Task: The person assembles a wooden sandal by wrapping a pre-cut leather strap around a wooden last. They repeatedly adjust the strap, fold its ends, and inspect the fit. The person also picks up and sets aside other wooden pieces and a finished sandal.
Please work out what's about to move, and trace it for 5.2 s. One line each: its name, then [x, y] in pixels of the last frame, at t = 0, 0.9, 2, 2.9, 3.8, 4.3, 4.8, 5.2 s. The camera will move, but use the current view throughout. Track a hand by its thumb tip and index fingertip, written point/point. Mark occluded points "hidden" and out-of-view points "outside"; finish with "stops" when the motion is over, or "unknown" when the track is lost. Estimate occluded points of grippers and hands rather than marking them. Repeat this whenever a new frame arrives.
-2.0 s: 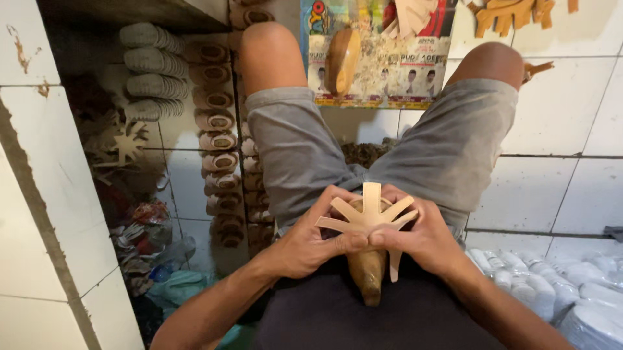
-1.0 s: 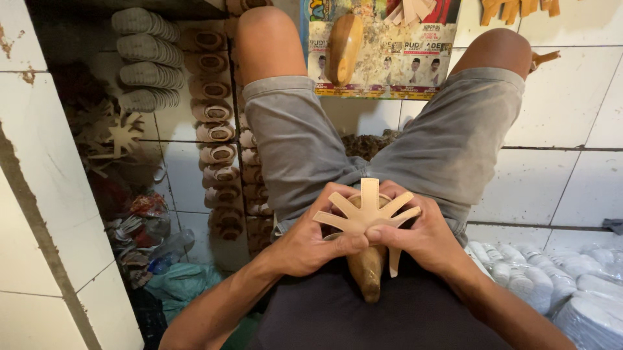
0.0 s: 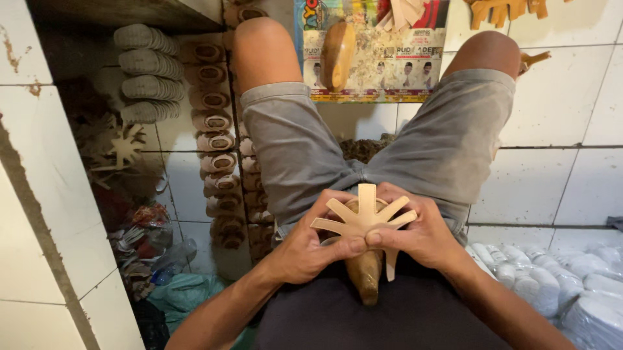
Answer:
wooden shoe last with insole: [365, 256] [362, 259] [333, 262] [323, 271] [367, 256] [394, 255] [381, 239] [359, 234]
fan-shaped beige leather upper: [365, 222] [358, 229] [335, 237] [319, 251] [369, 218] [412, 231] [394, 205] [364, 202]
left hand: [360, 245]/[360, 204] [352, 249]/[347, 208] [321, 248]/[314, 206] [303, 263]/[295, 216] [367, 249]/[368, 198] [384, 239]/[376, 224] [354, 206]/[364, 201] [335, 207]/[349, 192]
right hand: [370, 237]/[369, 216] [375, 251]/[375, 198] [385, 243]/[375, 245] [364, 245]/[356, 243] [375, 238]/[372, 190] [432, 238]/[407, 210] [407, 213]/[394, 178] [380, 213]/[367, 178]

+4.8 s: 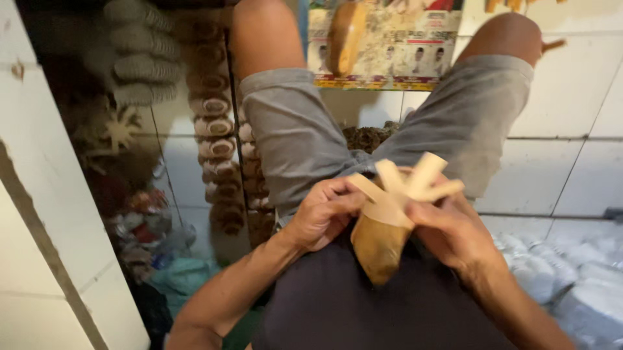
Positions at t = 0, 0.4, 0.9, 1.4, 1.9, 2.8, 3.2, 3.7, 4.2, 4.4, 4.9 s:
wooden shoe last with insole: [385, 233] [363, 229] [396, 248] [409, 288] [376, 244] [374, 256] [375, 257] [376, 258] [384, 280] [378, 271] [350, 250]
fan-shaped beige leather upper: [399, 199] [368, 196] [414, 226] [430, 325] [379, 228] [383, 242] [382, 245] [386, 247] [390, 287] [387, 275] [351, 238]
left hand: [358, 199]/[368, 194] [338, 200]/[352, 184] [372, 215]/[379, 217] [379, 276]/[409, 259] [372, 261]/[364, 183] [377, 247]/[375, 212] [375, 252]/[374, 215] [374, 253]/[370, 219] [377, 302]/[377, 265] [376, 286]/[376, 244] [333, 236]/[330, 202]
right hand: [414, 210]/[400, 172] [385, 209]/[373, 171] [441, 232]/[413, 201] [443, 308]/[424, 282] [387, 249]/[385, 169] [378, 197]/[389, 206] [378, 198]/[386, 205] [411, 233]/[399, 207] [410, 286]/[399, 265] [412, 273]/[393, 244] [379, 213]/[371, 205]

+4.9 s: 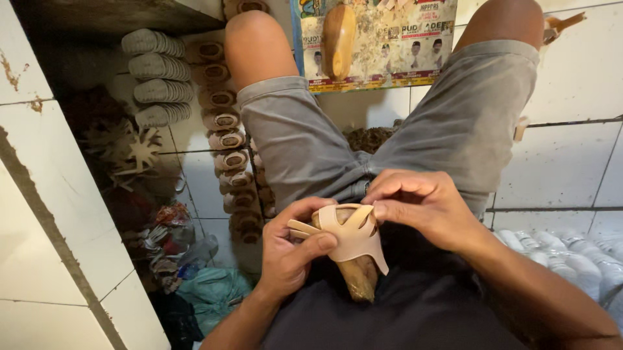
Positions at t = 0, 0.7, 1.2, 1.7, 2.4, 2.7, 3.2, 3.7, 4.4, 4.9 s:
wooden shoe last with insole: [350, 251] [354, 258] [364, 274] [364, 258] [387, 286] [374, 261] [383, 263] [392, 262] [378, 269] [367, 220]
fan-shaped beige leather upper: [350, 239] [354, 247] [363, 267] [368, 247] [389, 293] [378, 248] [388, 248] [400, 250] [380, 262] [370, 204]
left hand: [331, 238]/[329, 204] [334, 248]/[330, 212] [354, 274]/[352, 231] [355, 250]/[354, 211] [373, 307]/[380, 264] [373, 263]/[351, 195] [357, 227]/[366, 232] [384, 231]/[401, 173] [365, 246]/[371, 231] [359, 217]/[372, 182]
right hand: [378, 212]/[369, 204] [380, 220]/[381, 219] [382, 238]/[325, 187] [394, 207]/[390, 208] [405, 265]/[331, 207] [408, 256]/[415, 154] [417, 250]/[410, 151] [425, 260]/[416, 160] [402, 284]/[401, 160] [393, 238]/[399, 136]

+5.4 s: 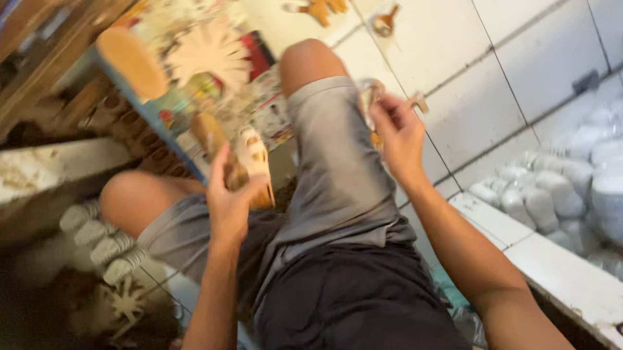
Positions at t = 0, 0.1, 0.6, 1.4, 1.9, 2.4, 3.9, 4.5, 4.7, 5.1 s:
wooden shoe last with insole: [253, 173] [248, 140] [249, 134] [233, 126] [208, 168] [220, 187] [224, 215] [231, 228] [225, 193] [216, 136]
fan-shaped beige leather upper: [253, 156] [251, 126] [249, 124] [206, 116] [186, 161] [190, 184] [197, 215] [204, 225] [196, 190] [190, 120]
ruffled leather ankle strap: [368, 97] [368, 97] [380, 91] [268, 129] [246, 158] [253, 171] [248, 198] [255, 216] [260, 177] [254, 138]
left hand: [264, 179]/[233, 145] [264, 150]/[231, 124] [262, 140]/[222, 114] [213, 132]/[216, 112] [212, 175]/[212, 147] [227, 198]/[207, 172] [217, 223]/[202, 200] [246, 243]/[218, 209] [253, 219]/[224, 198] [232, 171]/[221, 163]
right hand: [374, 108]/[376, 97] [406, 91]/[408, 80] [385, 94]/[388, 60] [264, 159]/[265, 122] [249, 195]/[225, 153] [257, 203]/[240, 164] [253, 224]/[232, 197] [260, 242]/[246, 219] [254, 201]/[253, 178] [260, 141]/[252, 144]

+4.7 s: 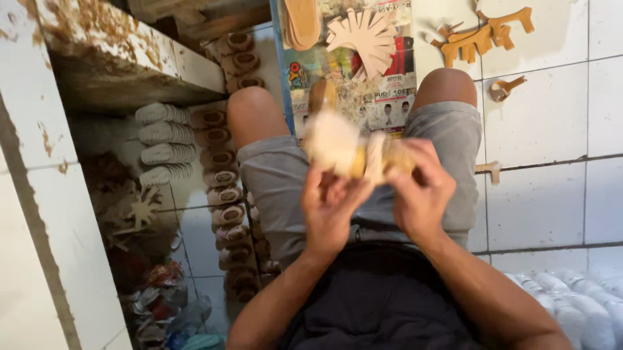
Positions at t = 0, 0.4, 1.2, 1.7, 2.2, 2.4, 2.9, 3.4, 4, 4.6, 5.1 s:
wooden shoe last with insole: [355, 154] [382, 102] [260, 162] [274, 160] [275, 161] [280, 157] [292, 177] [297, 181] [314, 154] [318, 137] [313, 169]
fan-shaped beige leather upper: [333, 139] [372, 78] [261, 176] [270, 173] [275, 174] [281, 172] [298, 190] [302, 191] [305, 120] [316, 115] [307, 129]
ruffled leather ankle strap: [378, 158] [396, 123] [247, 152] [266, 153] [264, 150] [264, 153] [280, 170] [276, 169] [318, 165] [318, 147] [319, 190]
left hand: [365, 188]/[343, 159] [380, 138]/[365, 127] [260, 165]/[251, 160] [268, 162]/[258, 158] [273, 166]/[263, 160] [279, 173]/[269, 167] [285, 203]/[275, 190] [285, 206]/[273, 195] [285, 182]/[294, 181] [280, 174]/[315, 165] [294, 186]/[333, 175]
right hand: [385, 172]/[391, 153] [421, 124]/[405, 125] [255, 166]/[246, 150] [258, 147]/[254, 143] [271, 159]/[273, 150] [277, 170]/[268, 141] [291, 200]/[283, 162] [283, 169]/[279, 161] [307, 134]/[296, 117] [300, 104]/[296, 118] [297, 155]/[323, 135]

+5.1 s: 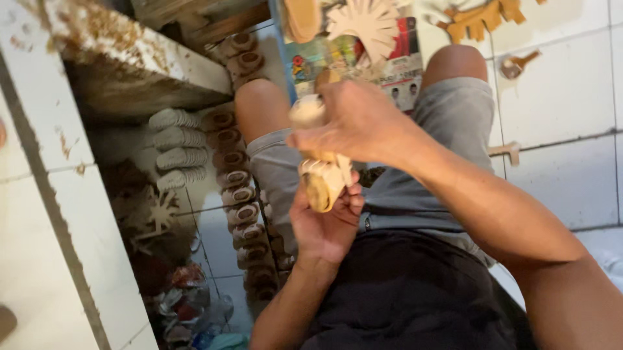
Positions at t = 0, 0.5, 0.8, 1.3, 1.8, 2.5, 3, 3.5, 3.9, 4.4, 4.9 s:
wooden shoe last with insole: [319, 156] [287, 158] [291, 160] [295, 173] [313, 178] [328, 87] [332, 97] [338, 108] [334, 85] [315, 105] [329, 143]
fan-shaped beige leather upper: [310, 115] [293, 170] [297, 169] [294, 183] [323, 186] [328, 54] [327, 66] [333, 80] [330, 55] [292, 82] [303, 129]
ruffled leather ankle strap: [326, 177] [271, 162] [276, 161] [283, 167] [297, 175] [322, 122] [335, 134] [343, 141] [337, 117] [324, 103] [349, 153]
left hand: [301, 174]/[340, 161] [286, 185]/[269, 182] [290, 186]/[274, 180] [292, 194]/[278, 187] [296, 198]/[284, 194] [326, 148]/[271, 109] [323, 138]/[298, 88] [333, 146]/[308, 101] [326, 120]/[307, 71] [282, 98]/[284, 70] [247, 106]/[295, 105]
right hand: [302, 141]/[327, 121] [290, 159]/[266, 133] [280, 151]/[270, 146] [313, 176]/[296, 167] [300, 178]/[292, 163] [349, 116]/[325, 85] [348, 129]/[329, 93] [350, 136]/[341, 103] [346, 112]/[336, 68] [358, 142]/[374, 83] [358, 160]/[369, 130]

